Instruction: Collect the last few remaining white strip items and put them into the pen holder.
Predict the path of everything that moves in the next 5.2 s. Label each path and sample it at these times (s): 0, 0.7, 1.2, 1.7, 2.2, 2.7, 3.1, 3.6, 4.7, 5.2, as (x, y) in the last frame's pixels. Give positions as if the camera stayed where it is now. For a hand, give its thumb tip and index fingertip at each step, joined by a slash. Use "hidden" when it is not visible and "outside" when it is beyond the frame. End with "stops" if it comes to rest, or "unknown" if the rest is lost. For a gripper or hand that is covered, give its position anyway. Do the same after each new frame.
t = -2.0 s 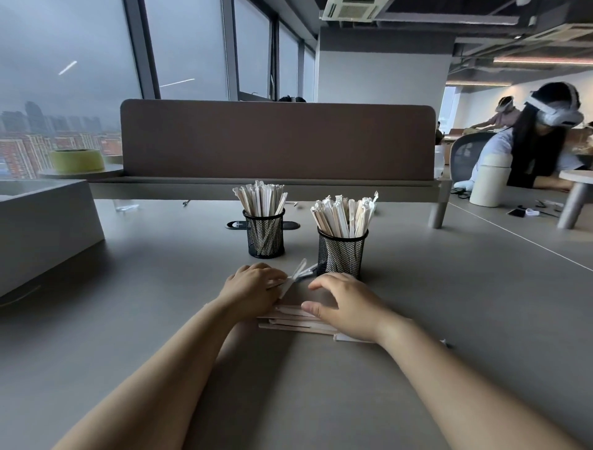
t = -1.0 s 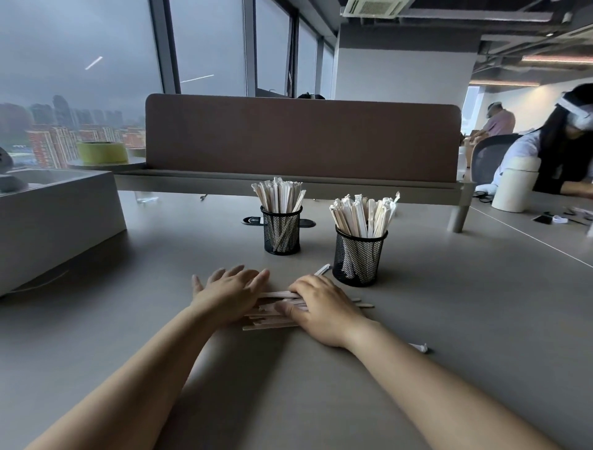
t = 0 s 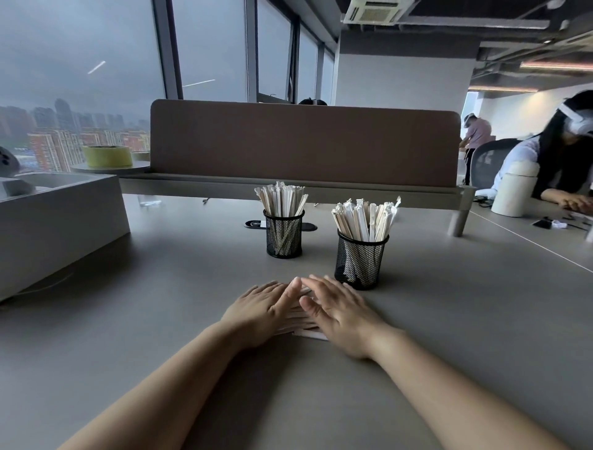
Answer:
bundle of white paper-wrapped sticks: (296, 320) (306, 317) (306, 315) (296, 311) stops
left hand: (294, 286)/(299, 280) (318, 349)/(307, 285) (308, 325)/(306, 299) (291, 329)/(297, 300) (302, 283)/(294, 291) (294, 290)/(292, 296) (305, 299)/(298, 301) (300, 312)/(296, 300) (282, 311)/(289, 296) (294, 304)/(295, 289)
right hand: (307, 306)/(297, 277) (312, 284)/(309, 284) (290, 344)/(293, 284) (291, 324)/(289, 284) (294, 316)/(293, 281) (306, 305)/(303, 296) (314, 305)/(308, 294) (303, 312)/(310, 297) (318, 308)/(309, 294) (317, 305)/(306, 293)

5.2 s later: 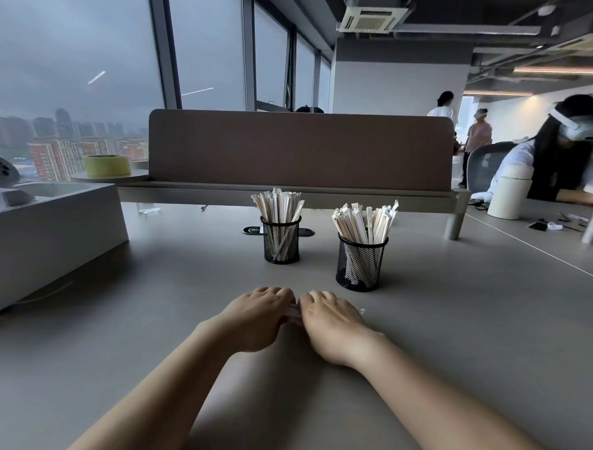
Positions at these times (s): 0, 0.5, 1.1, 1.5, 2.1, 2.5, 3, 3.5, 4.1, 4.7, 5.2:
bundle of white paper-wrapped sticks: (295, 314) (308, 268) (340, 263) (335, 279) (335, 260) (369, 218) (375, 210) (362, 225) hidden hidden hidden
black mesh pen holder with wrapped sticks: (360, 264) (360, 264) (360, 264) (360, 264) (360, 264) (360, 264) (363, 264) (356, 267) (347, 269) (339, 270) (339, 269)
left hand: (290, 309)/(292, 294) (300, 256)/(287, 255) (314, 263)/(315, 253) (324, 302)/(328, 279) (333, 296)/(327, 303) (352, 256)/(344, 256) (359, 250)/(352, 237) (360, 253)/(338, 237) (371, 263)/(344, 227) (358, 260)/(315, 208) (354, 268)/(328, 238)
right hand: (314, 310)/(303, 298) (296, 276)/(305, 269) (320, 239)/(324, 262) (309, 256)/(319, 281) (310, 255)/(317, 268) (356, 209)/(360, 226) (363, 201)/(367, 208) (352, 223)/(379, 207) (334, 213)/(369, 191) (341, 200)/(351, 179) (327, 209)/(320, 207)

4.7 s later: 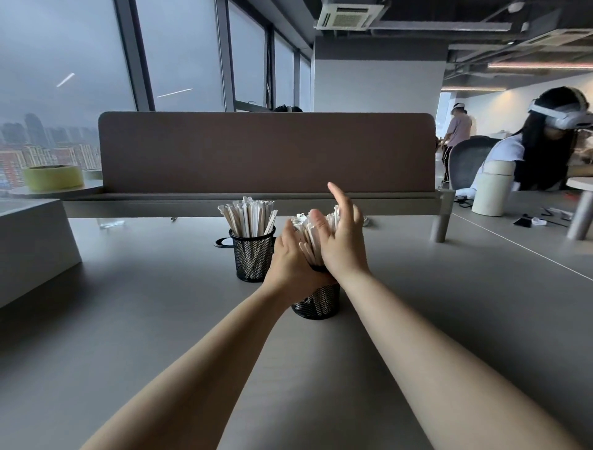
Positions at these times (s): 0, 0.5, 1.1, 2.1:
black mesh pen holder with wrapped sticks: (316, 291) (314, 291) (305, 272) (300, 256)
left hand: (338, 277)/(288, 219) (333, 288)/(304, 253) (311, 299)/(286, 270) (273, 267)/(242, 247)
right hand: (315, 210)/(326, 186) (298, 222)/(293, 218) (284, 272)/(320, 252) (291, 269)/(318, 242)

